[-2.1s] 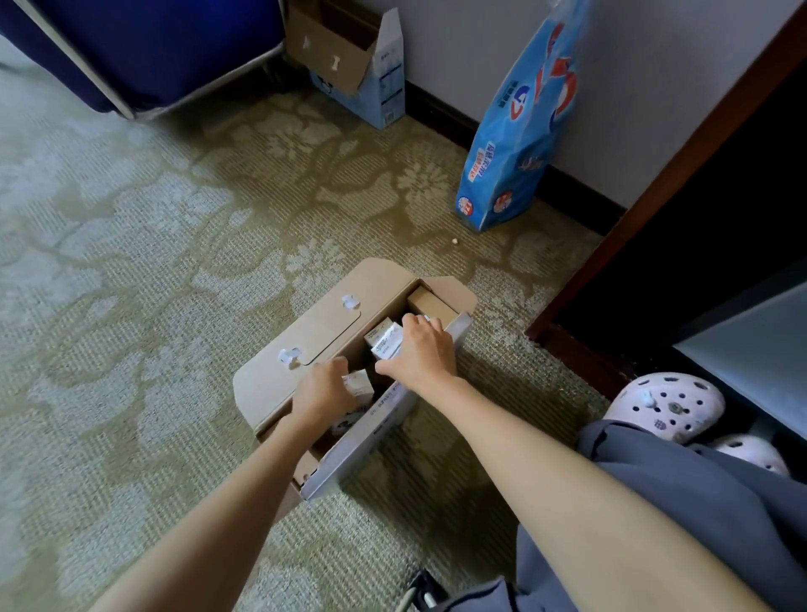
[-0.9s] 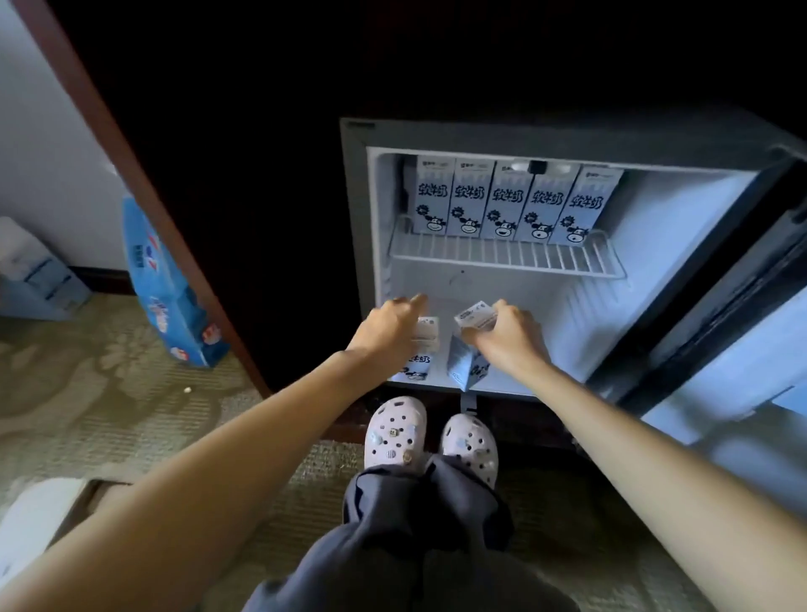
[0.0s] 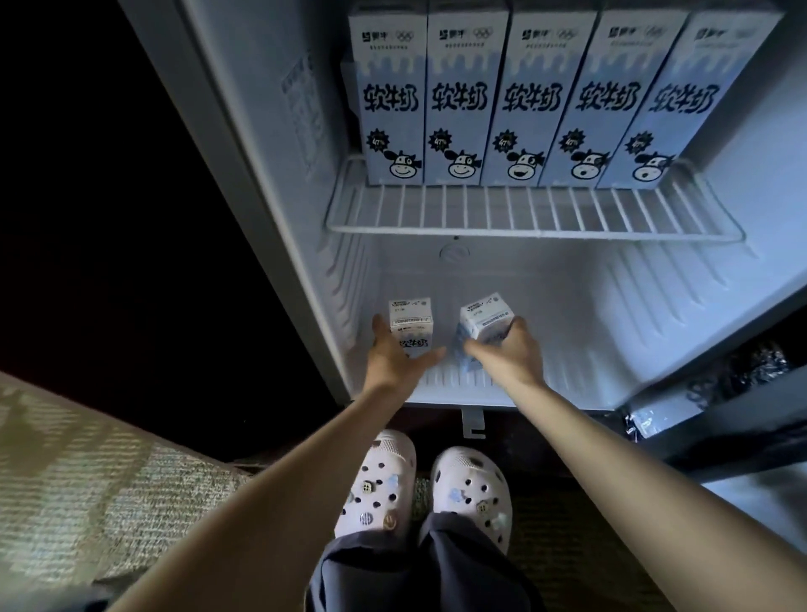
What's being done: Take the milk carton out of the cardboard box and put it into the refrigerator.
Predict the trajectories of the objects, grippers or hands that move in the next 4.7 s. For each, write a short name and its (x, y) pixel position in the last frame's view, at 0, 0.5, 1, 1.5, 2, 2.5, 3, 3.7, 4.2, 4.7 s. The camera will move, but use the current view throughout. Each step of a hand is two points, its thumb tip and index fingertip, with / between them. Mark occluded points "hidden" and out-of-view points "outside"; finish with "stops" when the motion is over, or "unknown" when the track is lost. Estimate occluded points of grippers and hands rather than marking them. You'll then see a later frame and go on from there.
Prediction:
blue and white milk carton: (411, 329) (416, 298) (413, 269) stops
blue and white milk carton: (483, 327) (467, 305) (458, 273) (453, 268) stops
left hand: (445, 351)/(394, 320) (436, 317)/(417, 295) (433, 288)/(412, 269) (421, 291)/(404, 267) (419, 295)/(403, 267) (376, 336)/(384, 323) outside outside outside outside
right hand: (468, 343)/(489, 332) (443, 331)/(473, 308) (437, 301)/(462, 282) (443, 292)/(460, 283) (447, 298)/(463, 292) (423, 323)/(423, 324) outside outside outside outside

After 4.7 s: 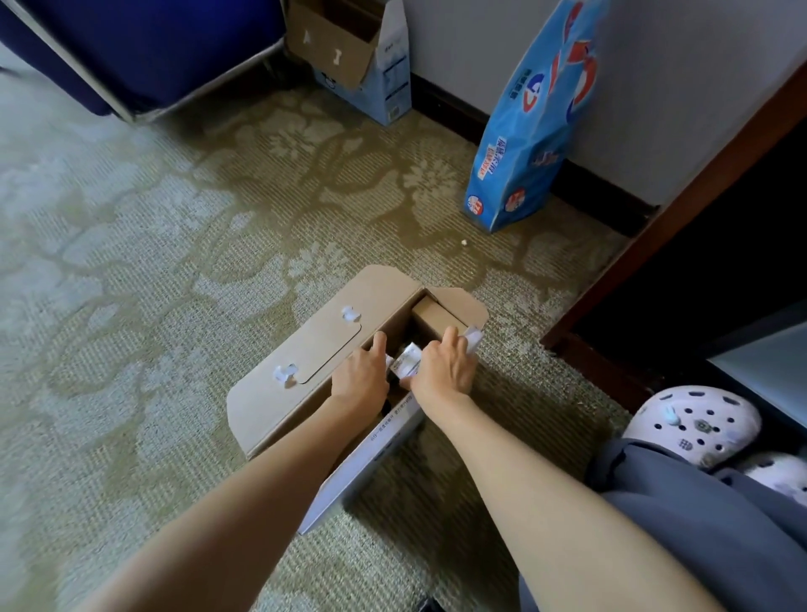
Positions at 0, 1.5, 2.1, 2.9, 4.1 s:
blue and white milk carton: (388, 366) outside outside outside outside
blue and white milk carton: (407, 361) outside outside outside outside
left hand: (373, 369)/(377, 340) outside outside outside outside
right hand: (409, 369)/(432, 344) outside outside outside outside

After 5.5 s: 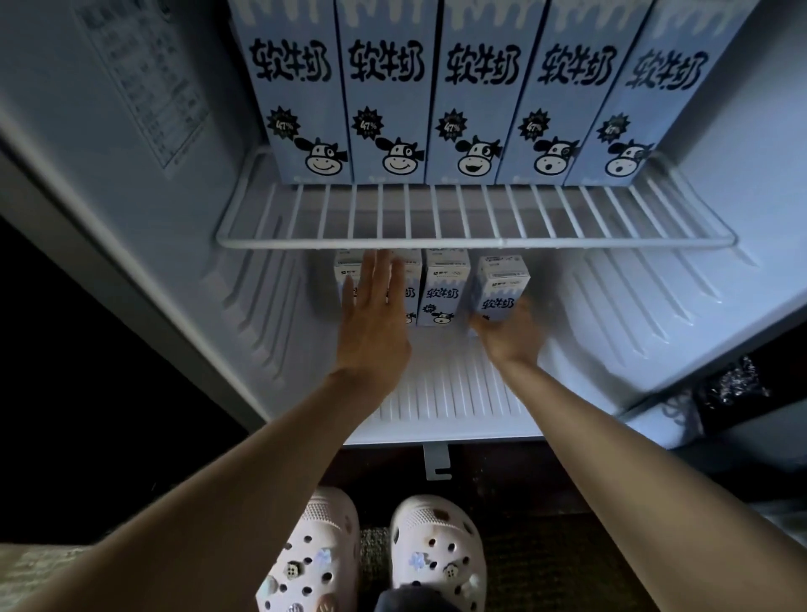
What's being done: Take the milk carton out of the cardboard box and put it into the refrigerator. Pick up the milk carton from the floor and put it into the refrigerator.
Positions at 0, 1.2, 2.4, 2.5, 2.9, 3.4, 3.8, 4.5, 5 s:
blue and white milk carton: (499, 288) (481, 296) stops
left hand: (382, 319)/(393, 243) (381, 342)/(392, 259) unknown
right hand: (470, 307)/(503, 286) (484, 333)/(502, 310) unknown

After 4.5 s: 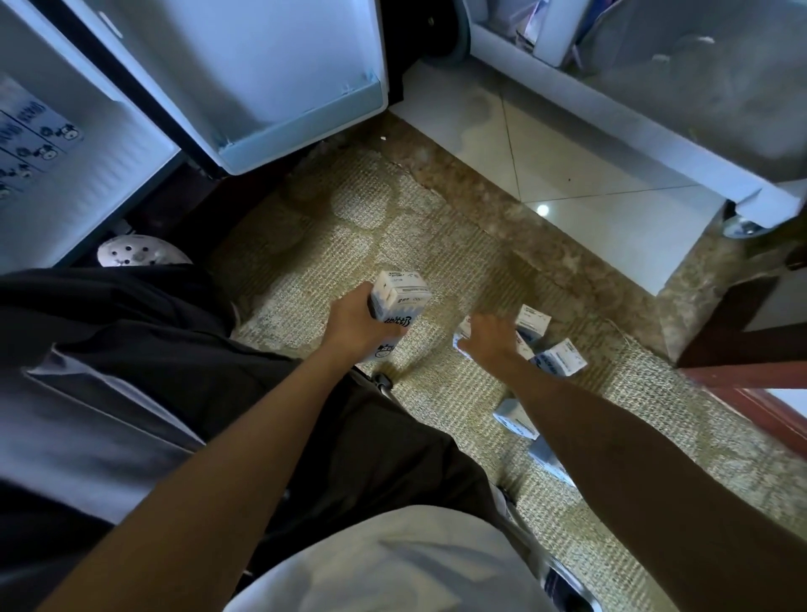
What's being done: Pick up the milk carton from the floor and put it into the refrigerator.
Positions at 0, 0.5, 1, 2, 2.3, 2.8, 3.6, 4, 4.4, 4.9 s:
blue and white milk carton: (395, 310) (250, 212) outside outside outside outside outside outside outside outside
blue and white milk carton: (465, 337) (324, 214) outside outside outside outside outside outside outside outside
left hand: (403, 324)/(386, 293) (282, 221)/(246, 195) outside outside outside outside outside outside outside outside
right hand: (457, 337)/(477, 320) (309, 211)/(349, 202) outside outside outside outside outside outside outside outside

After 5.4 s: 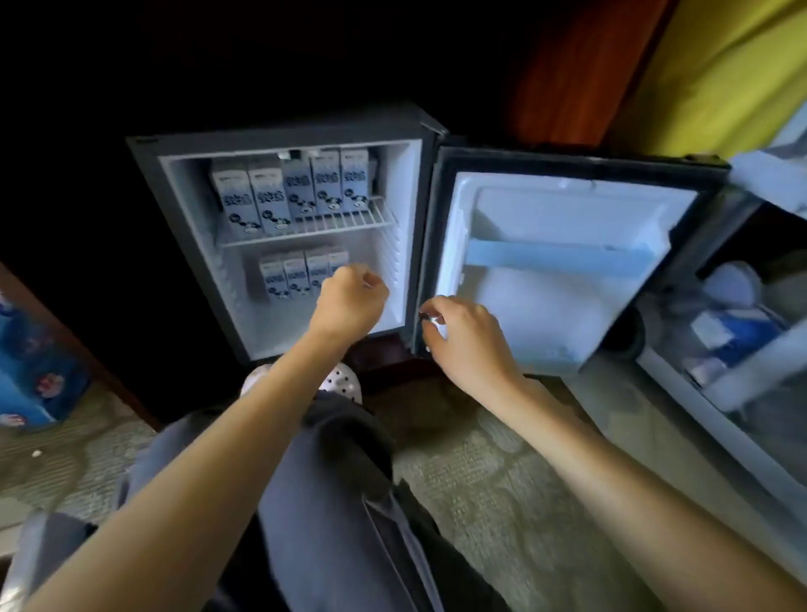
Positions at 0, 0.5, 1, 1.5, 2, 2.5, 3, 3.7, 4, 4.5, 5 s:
blue and white milk carton: hidden hidden outside outside outside outside outside (574, 548) (516, 421) (370, 255) (278, 225)
blue and white milk carton: hidden outside outside outside outside outside outside (646, 589) (599, 442) (412, 270) (303, 183)
left hand: (375, 282)/(382, 286) (618, 559)/(610, 554) outside outside outside outside outside (597, 552)/(569, 512) (534, 423)/(505, 408) (380, 260)/(355, 253) (288, 236)/(271, 226)
right hand: (427, 315)/(421, 301) outside outside outside outside outside outside (632, 580)/(646, 586) (585, 431)/(610, 440) (419, 266)/(425, 263) (329, 195)/(333, 186)

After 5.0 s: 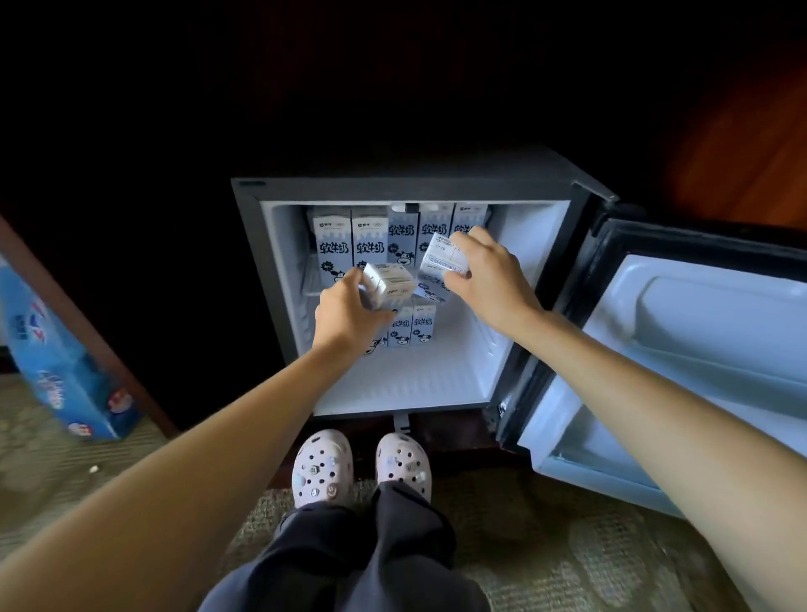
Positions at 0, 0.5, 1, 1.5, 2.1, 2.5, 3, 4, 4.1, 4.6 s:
blue and white milk carton: (385, 297) (379, 299) (381, 302) (385, 299) (385, 296) (424, 274) (453, 255) (441, 248) (441, 248) (449, 254)
blue and white milk carton: (439, 266) (402, 251) (405, 250) (406, 249) stops
left hand: (393, 310)/(377, 299) (369, 319)/(363, 296) (365, 320)/(363, 298) (368, 317)/(370, 296) (377, 318)/(375, 293) (425, 292)/(423, 259) (396, 275)/(401, 264) (406, 286)/(407, 289) (404, 289)/(408, 291) (453, 327)/(454, 335)
right hand: (450, 266)/(456, 253) (410, 247)/(402, 223) (418, 251)/(425, 240) (408, 281)/(419, 269) (406, 277)/(418, 270) (425, 315)/(419, 275) (443, 277)/(454, 254) (441, 277)/(440, 271) (441, 284)/(444, 281) (518, 348)/(507, 328)

